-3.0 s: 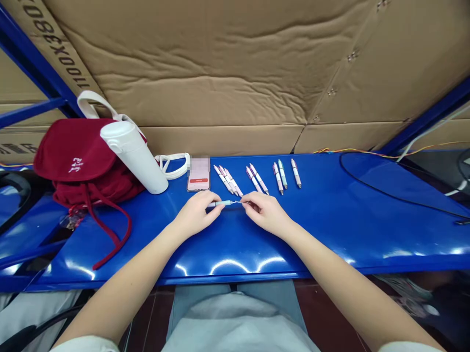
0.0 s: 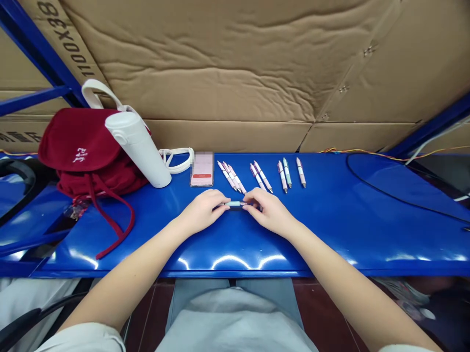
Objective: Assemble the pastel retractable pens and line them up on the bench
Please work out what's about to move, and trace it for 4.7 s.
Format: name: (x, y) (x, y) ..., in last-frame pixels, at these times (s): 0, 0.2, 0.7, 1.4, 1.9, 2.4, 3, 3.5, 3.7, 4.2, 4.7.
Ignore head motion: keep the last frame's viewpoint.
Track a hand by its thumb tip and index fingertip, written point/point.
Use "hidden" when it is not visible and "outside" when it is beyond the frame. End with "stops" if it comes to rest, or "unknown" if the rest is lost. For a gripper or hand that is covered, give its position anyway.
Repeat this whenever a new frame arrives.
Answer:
light blue pen: (223, 204) (222, 205) (222, 205) (223, 207) (274, 173) (277, 176) stops
pink pen: (237, 180) (237, 180) (237, 180) (237, 180) (237, 180) (240, 181) (221, 206) stops
left hand: (229, 207)/(231, 204) (229, 207)/(232, 204) (229, 208)/(232, 205) (229, 209)/(232, 208) (225, 199)/(226, 188) (230, 207)/(231, 204) (230, 208)/(230, 204) (230, 212)/(232, 209) (229, 210)/(231, 209) stops
right hand: (244, 207)/(242, 202) (243, 204)/(241, 209) (242, 208)/(241, 207) (241, 209)/(243, 219) (283, 184)/(287, 194) (251, 192)/(254, 194) (243, 204)/(243, 211) (242, 210)/(242, 211) (242, 208)/(243, 213) (242, 208)/(240, 208) (250, 206)/(248, 208)

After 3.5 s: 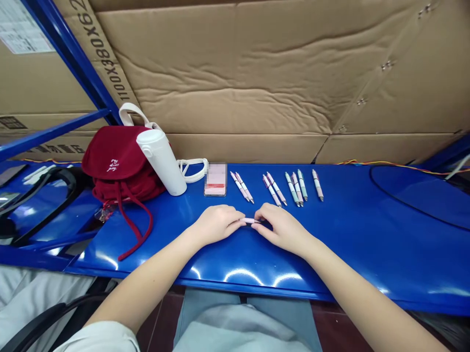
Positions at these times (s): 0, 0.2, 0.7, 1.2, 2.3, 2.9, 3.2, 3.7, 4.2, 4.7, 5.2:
pink pen: (236, 220) (235, 219) (235, 218) (235, 217) (222, 213) (224, 213) (227, 213) (230, 214) (233, 215) (234, 214) (232, 210)
left hand: (244, 223)/(245, 221) (243, 222)/(244, 221) (241, 220)/(242, 219) (240, 219)/(242, 218) (247, 223)/(247, 222) (246, 219)/(246, 218) (232, 214)/(232, 205) (234, 214)/(234, 213) (236, 216)/(236, 215) (237, 214)/(238, 214) (234, 211)/(235, 210)
right hand: (255, 222)/(256, 223) (256, 220)/(256, 225) (255, 220)/(254, 220) (264, 218)/(261, 220) (250, 222)/(249, 225) (253, 218)/(249, 220) (263, 209)/(259, 212) (261, 212)/(258, 215) (259, 213)/(256, 216) (259, 212)/(255, 208) (260, 217)/(260, 217)

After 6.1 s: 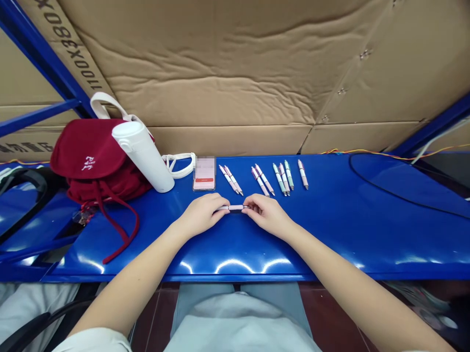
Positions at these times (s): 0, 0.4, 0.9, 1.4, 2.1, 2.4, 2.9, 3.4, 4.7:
pink pen: (225, 208) (225, 208) (225, 209) (227, 208) (227, 208) (235, 202) (269, 174) (268, 179) (268, 179)
pink pen: (234, 180) (234, 180) (234, 180) (234, 180) (234, 180) (234, 180) (234, 180) (234, 180) (225, 208)
left hand: (227, 210)/(230, 209) (228, 209)/(231, 208) (228, 210)/(231, 209) (228, 209)/(231, 208) (229, 210)/(231, 210) (227, 205)/(231, 187) (225, 203)/(226, 187) (227, 205)/(228, 195) (228, 210)/(229, 206)
right hand: (245, 210)/(244, 209) (244, 206)/(244, 213) (244, 208)/(244, 213) (243, 213)/(243, 207) (246, 209)/(245, 215) (254, 199)/(254, 207) (282, 183)/(286, 192) (241, 205)/(237, 191) (244, 208)/(243, 216)

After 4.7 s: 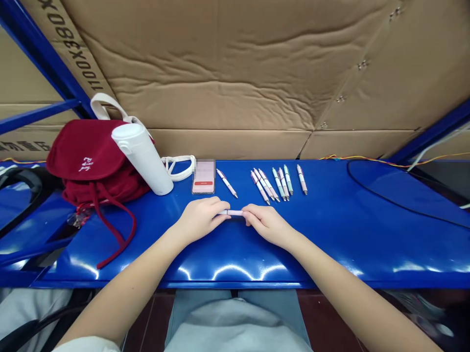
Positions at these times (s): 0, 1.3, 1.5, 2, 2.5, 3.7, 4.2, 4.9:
right hand: (243, 213)/(242, 222) (242, 218)/(241, 213) (245, 215)/(244, 218) (248, 218)/(247, 218) (263, 207)/(257, 207) (254, 213)/(251, 207) (253, 209)/(249, 211) (261, 207)/(255, 208)

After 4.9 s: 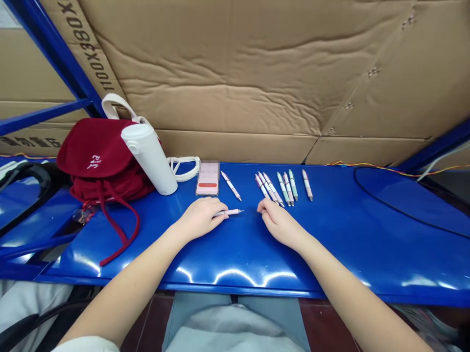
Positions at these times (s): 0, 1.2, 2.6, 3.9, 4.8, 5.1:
right hand: (265, 211)/(259, 212) (258, 213)/(255, 216) (255, 214)/(258, 205) (250, 213)/(253, 213) (248, 212)/(246, 218) (247, 218)/(246, 216)

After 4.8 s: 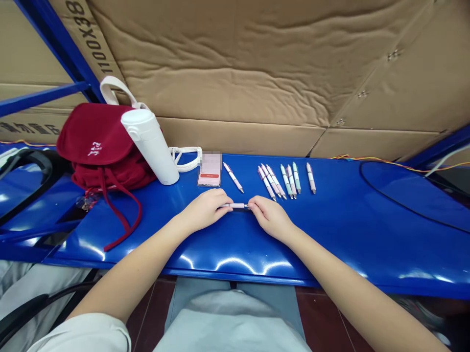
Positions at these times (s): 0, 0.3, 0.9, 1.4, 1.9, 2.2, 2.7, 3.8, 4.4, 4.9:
pink pen: (228, 205) (229, 206) (229, 206) (231, 206) (231, 207) (231, 208) (232, 209) (240, 204) (281, 179) hidden
left hand: (232, 207)/(235, 207) (233, 208)/(235, 207) (233, 209)/(235, 207) (234, 208)/(236, 207) (235, 209)/(237, 209) (235, 209)/(237, 209) (237, 211)/(238, 210) (233, 205)/(235, 201) (230, 201)/(231, 193) (241, 222)/(240, 217)
right hand: (251, 203)/(248, 210) (249, 209)/(248, 207) (249, 207)/(248, 202) (250, 206)/(249, 210) (249, 209)/(251, 219) (249, 205)/(250, 214) (245, 212)/(249, 213) (257, 206)/(255, 211) (282, 187)/(291, 194) (242, 191)/(245, 192)

